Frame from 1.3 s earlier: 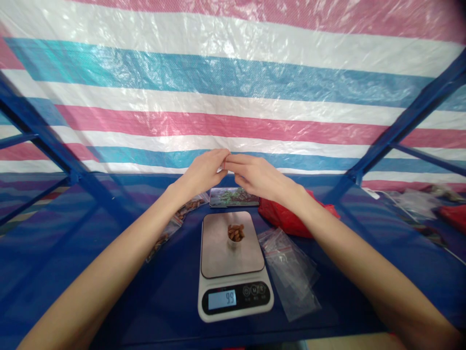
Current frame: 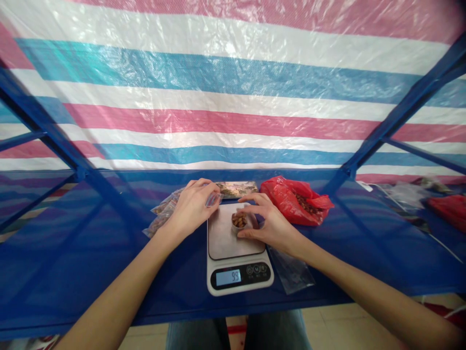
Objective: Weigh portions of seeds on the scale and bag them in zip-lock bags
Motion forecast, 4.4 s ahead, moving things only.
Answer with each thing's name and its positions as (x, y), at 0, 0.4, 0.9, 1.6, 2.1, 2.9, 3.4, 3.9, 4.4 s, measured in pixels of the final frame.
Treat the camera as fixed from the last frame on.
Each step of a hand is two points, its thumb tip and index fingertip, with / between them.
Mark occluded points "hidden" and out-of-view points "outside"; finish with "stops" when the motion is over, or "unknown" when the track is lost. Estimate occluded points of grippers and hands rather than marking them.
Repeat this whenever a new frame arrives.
small clear plastic cup: (240, 223) (242, 213) (225, 196) (221, 188) (214, 184) (259, 178) (261, 202) hidden hidden
clear zip-lock bag: (212, 199) (216, 201) (213, 198) (209, 192) (206, 190) (201, 192) (210, 197) (234, 208) (237, 207)
left hand: (216, 197)/(218, 196) (219, 199)/(223, 196) (215, 200)/(218, 195) (214, 195)/(213, 189) (212, 193)/(213, 187) (213, 177)/(207, 175) (216, 178)/(211, 187) (231, 187)/(228, 196) (232, 189)/(231, 194)
right hand: (237, 235)/(235, 217) (238, 224)/(238, 208) (225, 207)/(221, 197) (215, 195)/(216, 189) (218, 183)/(212, 181) (256, 181)/(259, 183) (256, 195)/(256, 200) (242, 188)/(240, 199) (244, 190)/(240, 194)

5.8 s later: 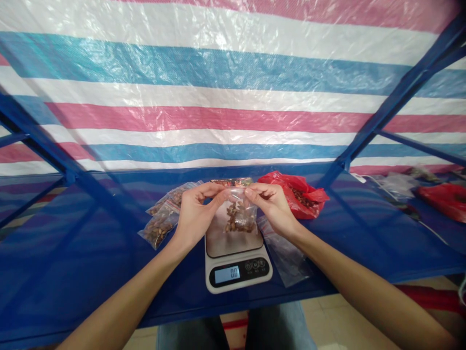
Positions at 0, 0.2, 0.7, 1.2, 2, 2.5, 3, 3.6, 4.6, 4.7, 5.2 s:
clear zip-lock bag: (240, 211) (242, 212) (236, 212) (238, 215) (232, 206) (235, 212) (237, 212) (229, 205) (233, 208) (233, 209) (222, 195)
left hand: (233, 190)/(231, 194) (233, 193)/(233, 194) (236, 196)/(234, 197) (243, 203)/(241, 203) (231, 191)/(230, 195) (236, 197)/(235, 197) (239, 197)/(238, 201) (230, 192)/(229, 195) (233, 194)/(232, 198) (234, 197)/(234, 199) (217, 181)/(217, 184)
right hand: (244, 190)/(244, 205) (244, 190)/(244, 205) (241, 196)/(240, 204) (240, 201)/(241, 207) (241, 195)/(240, 199) (240, 197)/(239, 203) (239, 201)/(238, 205) (238, 200)/(238, 204) (239, 201)/(241, 207) (239, 201)/(241, 207) (252, 183)/(252, 191)

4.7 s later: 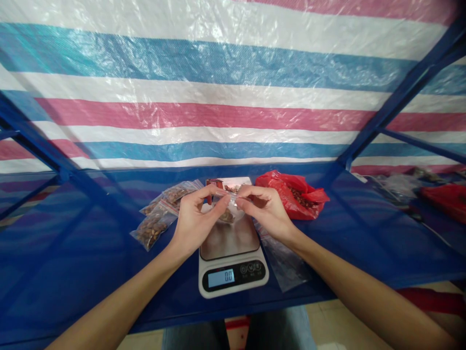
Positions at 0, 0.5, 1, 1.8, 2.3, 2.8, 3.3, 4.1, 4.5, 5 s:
clear zip-lock bag: (228, 209) (217, 195) (167, 189) (168, 198) (176, 199) stops
left hand: (229, 197)/(229, 199) (211, 180)/(211, 183) (173, 164)/(167, 175) (168, 178)/(167, 169) (188, 194)/(196, 193) (180, 194)/(187, 193) stops
right hand: (234, 201)/(236, 207) (248, 182)/(248, 190) (272, 167)/(270, 170) (293, 195)/(279, 186) (288, 192)/(268, 188) (295, 186)/(282, 188) (289, 175)/(279, 176) (258, 196)/(246, 195) (258, 197)/(247, 195) (255, 195)/(246, 188)

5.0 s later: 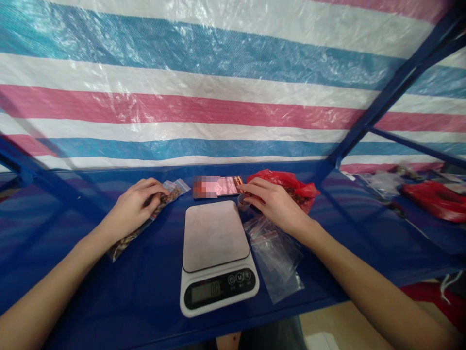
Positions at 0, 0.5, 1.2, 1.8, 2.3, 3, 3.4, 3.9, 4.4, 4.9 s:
right hand: (245, 196)/(236, 189) (250, 192)/(237, 183) (244, 199)/(244, 202) (260, 181)/(259, 185) (292, 193)/(285, 189) (281, 193)/(276, 193) (284, 193)/(266, 184) (281, 182)/(272, 187) (272, 176)/(268, 179) (248, 203)/(243, 200)

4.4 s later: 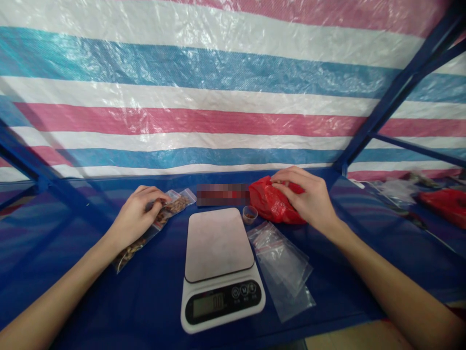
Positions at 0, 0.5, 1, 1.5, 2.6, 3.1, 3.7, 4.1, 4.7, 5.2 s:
left hand: (162, 201)/(170, 203) (168, 208)/(177, 208) stops
right hand: (276, 183)/(271, 185) (252, 210)/(247, 207) (248, 210)/(243, 202) (235, 223)/(233, 226) (277, 184)/(266, 184) (284, 186)/(275, 188) (281, 194)/(269, 191) (285, 195)/(269, 194) (267, 199)/(261, 202) (278, 203)/(266, 206)

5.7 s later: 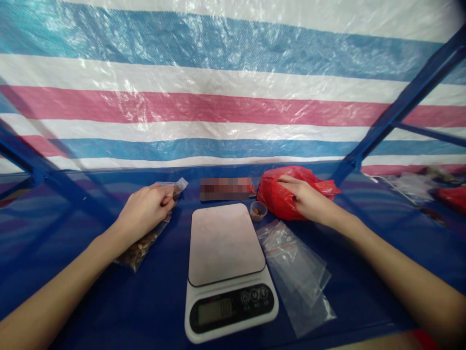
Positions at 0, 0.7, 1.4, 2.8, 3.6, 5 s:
right hand: (288, 197)/(268, 196) (286, 179)/(281, 182) (290, 187)/(276, 187) (256, 205)/(250, 207) (260, 208)/(255, 212) (292, 191)/(274, 186)

